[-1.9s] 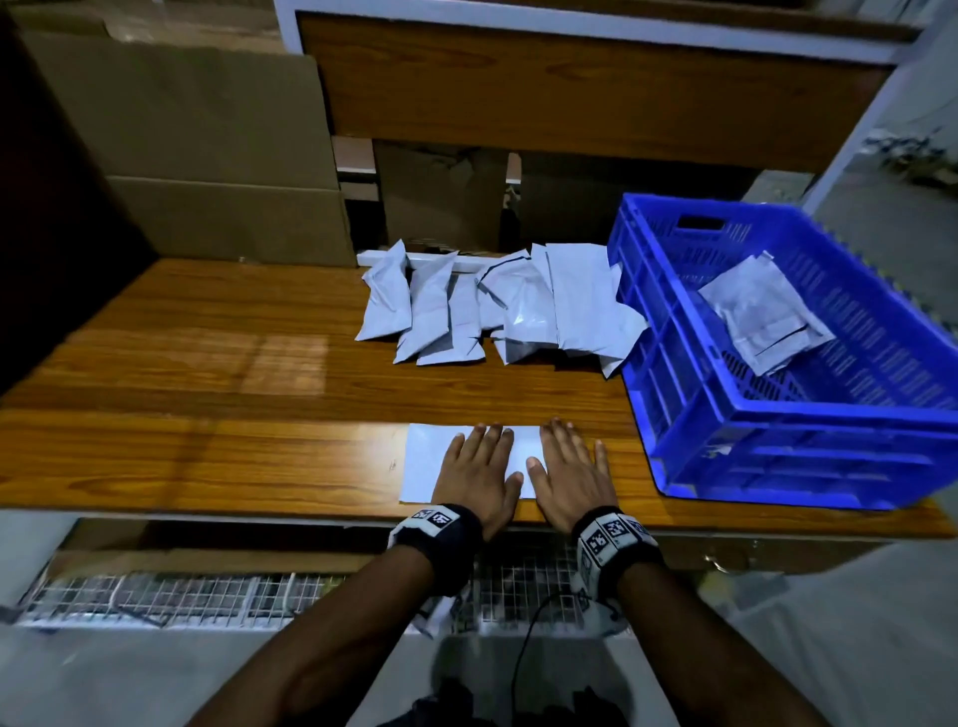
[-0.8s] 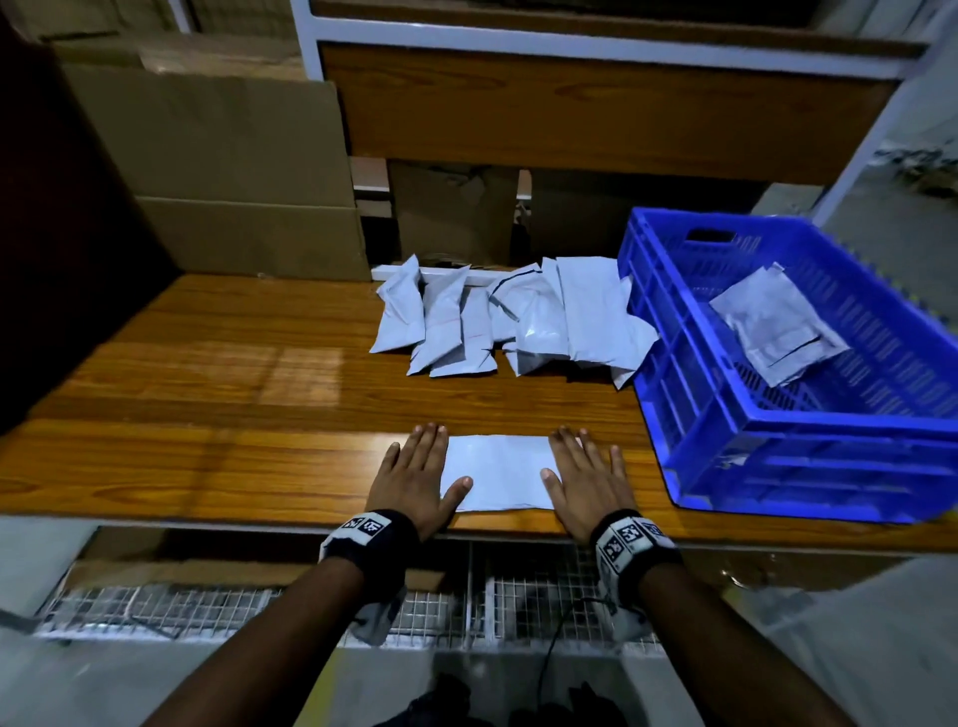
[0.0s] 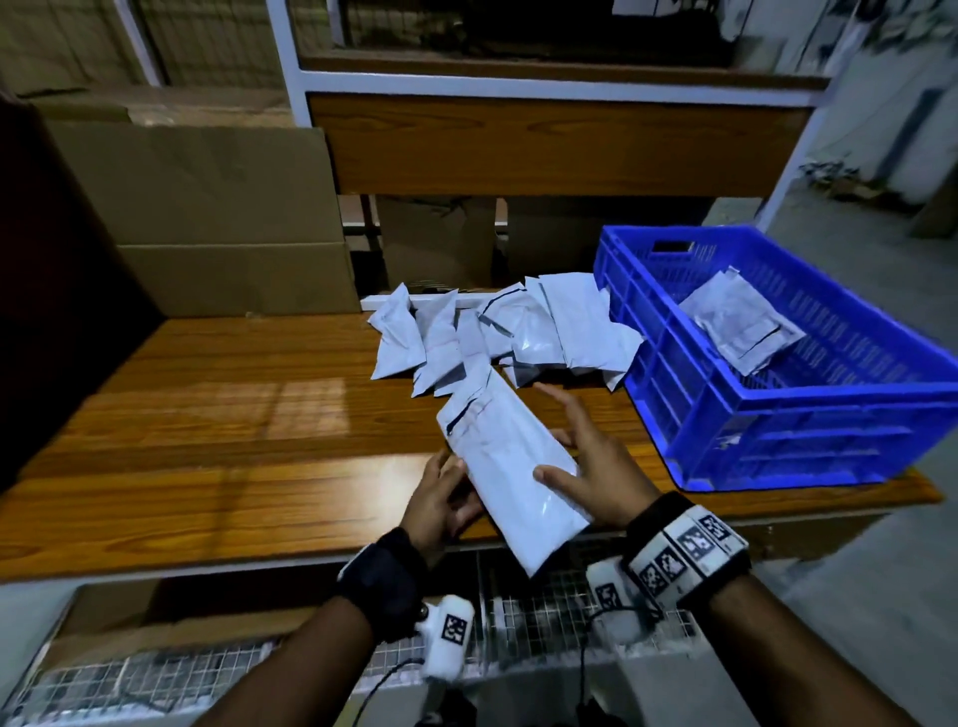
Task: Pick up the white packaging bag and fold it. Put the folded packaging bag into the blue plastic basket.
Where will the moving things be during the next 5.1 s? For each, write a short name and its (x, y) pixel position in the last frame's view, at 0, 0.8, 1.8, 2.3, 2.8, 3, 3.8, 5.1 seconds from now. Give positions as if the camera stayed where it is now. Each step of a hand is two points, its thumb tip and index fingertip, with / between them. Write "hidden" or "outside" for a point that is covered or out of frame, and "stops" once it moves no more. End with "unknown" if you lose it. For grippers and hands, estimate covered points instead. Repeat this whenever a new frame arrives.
white packaging bag: (512, 466) (706, 245) (738, 311) stops
white packaging bag: (527, 327) (527, 327) (527, 327) (527, 327) (527, 327) (524, 317) (512, 408) (524, 476)
left hand: (467, 464)/(461, 450) (646, 331)/(630, 300) (687, 325)/(659, 298) (568, 371)/(552, 338) (572, 389)/(573, 367) (590, 370)/(581, 352) (473, 363)/(471, 343) (440, 473)/(433, 441)
right hand: (536, 468)/(540, 386) (712, 281)/(714, 212) (720, 294)/(725, 262) (648, 307)/(645, 279) (576, 389)/(580, 355) (589, 392)/(595, 351) (552, 428)/(542, 403) (562, 512)/(533, 483)

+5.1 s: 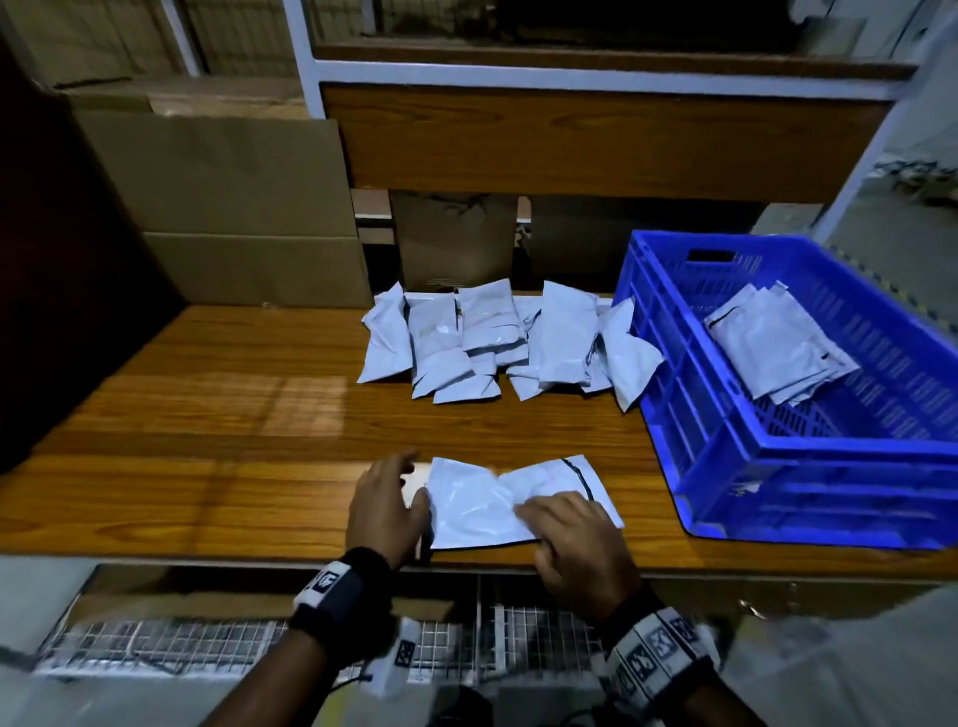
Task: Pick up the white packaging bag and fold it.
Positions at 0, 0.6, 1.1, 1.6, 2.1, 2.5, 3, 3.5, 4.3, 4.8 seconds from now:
white packaging bag: (516, 499) (525, 508) (520, 507) (522, 506) (518, 507) (520, 508) (520, 530) (522, 505) (509, 509) (505, 508)
left hand: (422, 491)/(418, 456) (491, 503)/(476, 462) (513, 507)/(508, 473) (508, 506)/(505, 469) (490, 511)/(475, 466) (483, 515)/(464, 466) (437, 552)/(460, 525) (466, 495)/(456, 460) (513, 513)/(503, 472) (509, 506)/(491, 465)
right hand: (545, 548)/(517, 512) (516, 504)/(545, 473) (522, 513)/(519, 485) (527, 513)/(524, 474) (544, 514)/(546, 471) (565, 518)/(578, 474) (612, 547)/(584, 516) (573, 484)/(578, 470) (523, 508)/(509, 471) (523, 500)/(512, 467)

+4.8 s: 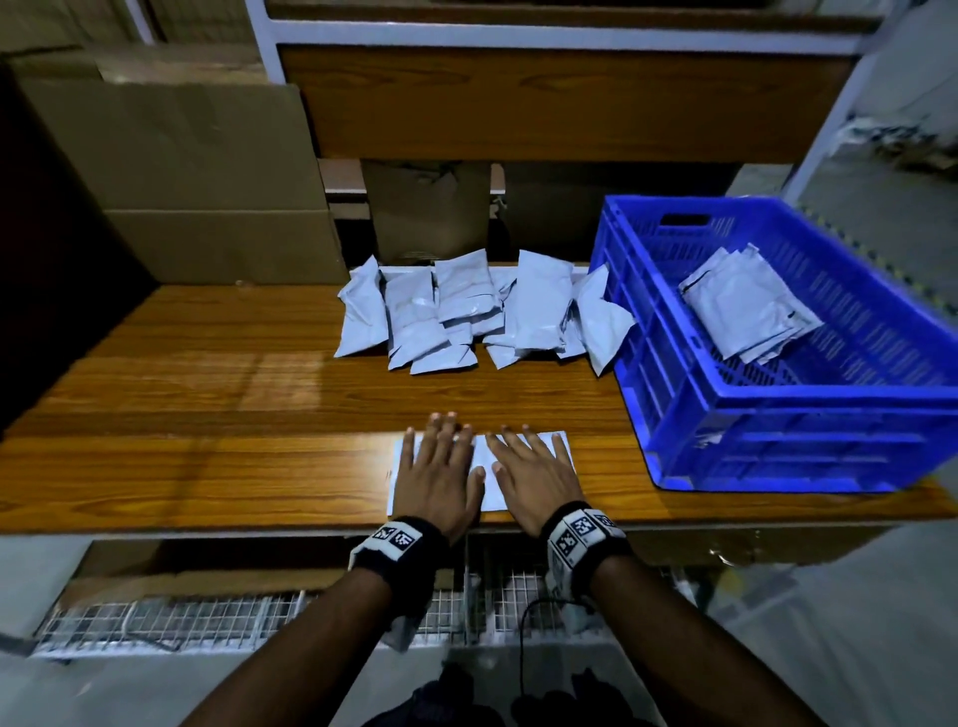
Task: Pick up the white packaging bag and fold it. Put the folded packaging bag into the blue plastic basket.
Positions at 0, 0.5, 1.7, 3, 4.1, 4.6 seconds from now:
white packaging bag: (484, 472) (482, 475) (478, 472) (612, 284) (740, 291) (753, 292)
left hand: (484, 467)/(467, 430) (487, 474)/(481, 438) (481, 512)/(479, 460) (536, 285)/(516, 266) (676, 272)/(653, 242) (667, 267)/(642, 248)
right hand: (498, 461)/(488, 430) (499, 467)/(493, 435) (486, 514)/(490, 459) (634, 342)/(630, 259) (712, 349)/(698, 315) (694, 282)/(688, 262)

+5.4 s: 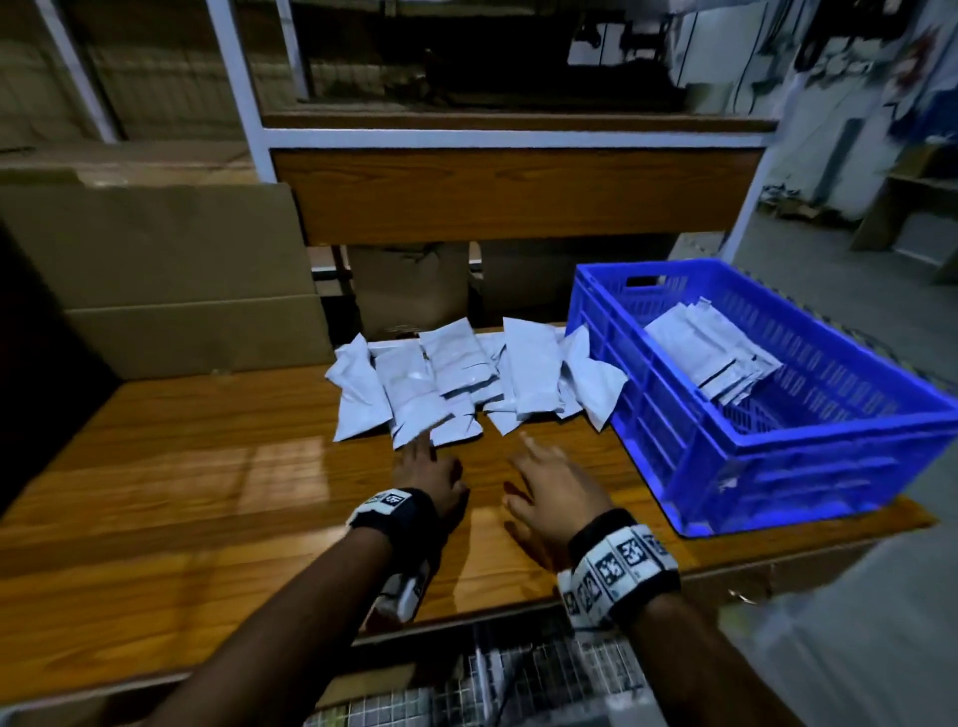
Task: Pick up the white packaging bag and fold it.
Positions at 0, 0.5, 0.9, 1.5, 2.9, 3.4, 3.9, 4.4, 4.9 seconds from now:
white packaging bag: (410, 391) (409, 383) (473, 445) (488, 536) (492, 541) (497, 539) (498, 553) (505, 530) (505, 541)
left hand: (464, 481)/(454, 467) (453, 441)/(432, 425) (464, 520)/(473, 494) (413, 583)/(439, 574) (487, 554)/(469, 518) (480, 553)/(450, 508) (441, 641)/(437, 551) (430, 538)/(409, 526) (494, 541)/(485, 514)
right hand: (506, 495)/(505, 451) (523, 526)/(517, 491) (533, 519)/(535, 438) (523, 577)/(518, 540) (519, 534)/(509, 498) (543, 526)/(543, 485) (561, 605)/(550, 518) (581, 517)/(590, 473) (501, 532)/(493, 506)

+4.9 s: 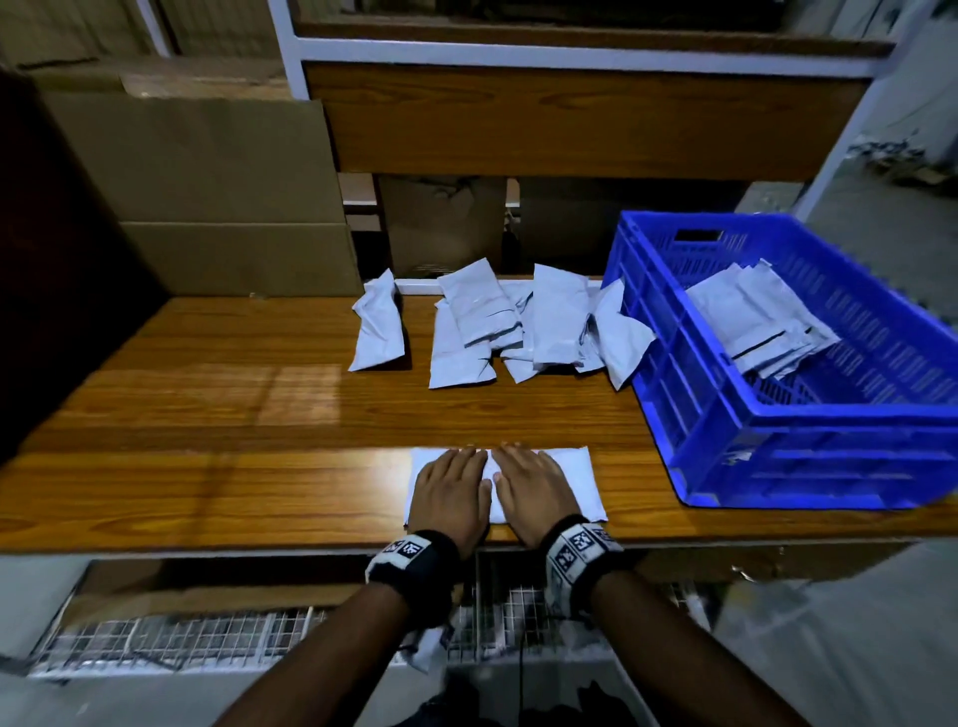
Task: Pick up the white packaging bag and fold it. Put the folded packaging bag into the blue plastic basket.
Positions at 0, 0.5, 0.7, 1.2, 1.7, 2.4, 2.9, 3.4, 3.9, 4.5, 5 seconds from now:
white packaging bag: (504, 484) (503, 484) (506, 484) (508, 484) (501, 482) (502, 484) (500, 484) (505, 500) (498, 490) (486, 491) (485, 460)
left hand: (487, 480)/(484, 454) (485, 482)/(485, 449) (483, 475)/(483, 448) (472, 479)/(462, 442) (461, 481)/(441, 441) (457, 487)/(442, 442) (485, 483)/(477, 447) (424, 559)/(438, 487) (406, 463)/(389, 437) (480, 498)/(480, 460) (372, 453)/(362, 426)
right hand: (495, 472)/(494, 448) (497, 481)/(492, 448) (502, 482)/(496, 450) (510, 483)/(509, 447) (533, 485)/(538, 448) (547, 483)/(556, 440) (519, 484)/(518, 449) (571, 566)/(558, 487) (576, 482)/(600, 436) (483, 513)/(492, 465) (515, 487)/(506, 451)

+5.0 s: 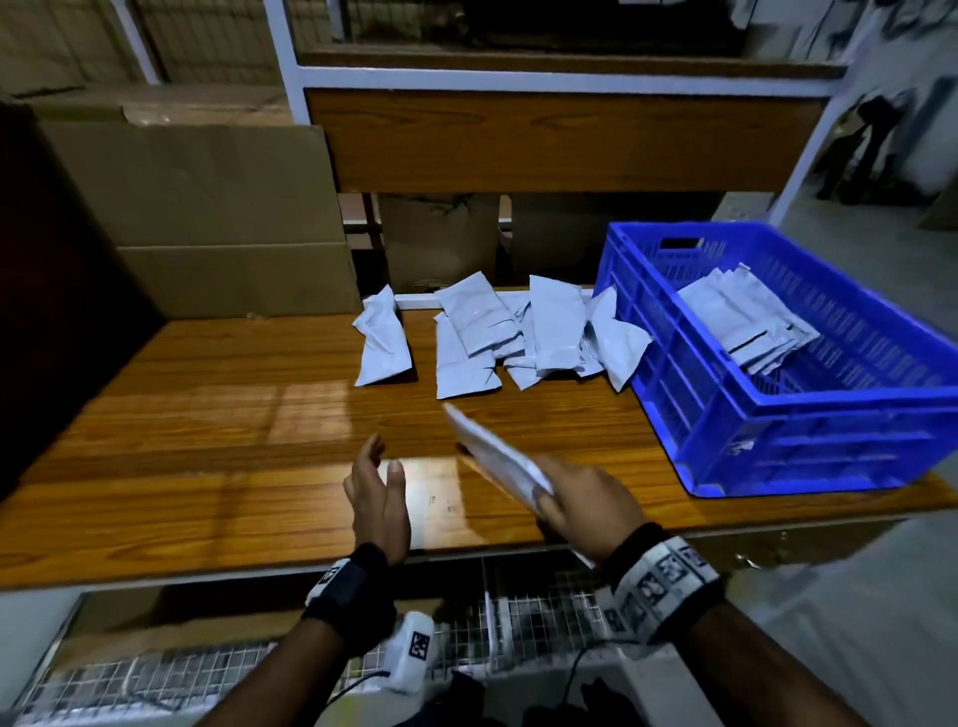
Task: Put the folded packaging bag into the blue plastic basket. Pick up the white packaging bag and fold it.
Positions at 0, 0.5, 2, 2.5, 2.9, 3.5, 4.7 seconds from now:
white packaging bag: (504, 463) (542, 434) (725, 314) stops
white packaging bag: (463, 361) (463, 361) (463, 361) (463, 361) (462, 357) (456, 398) (504, 471)
left hand: (395, 463)/(380, 437) (510, 421)/(490, 393) (674, 314)/(644, 287) (545, 370)/(528, 331) (491, 414)/(482, 392) (496, 471)/(474, 440) (503, 462)/(499, 436)
right hand: (536, 488)/(524, 454) (557, 469)/(550, 359) (721, 274)/(715, 250) (621, 316)/(627, 261) (542, 455)/(549, 406) (540, 477)/(540, 436) (511, 464)/(505, 446)

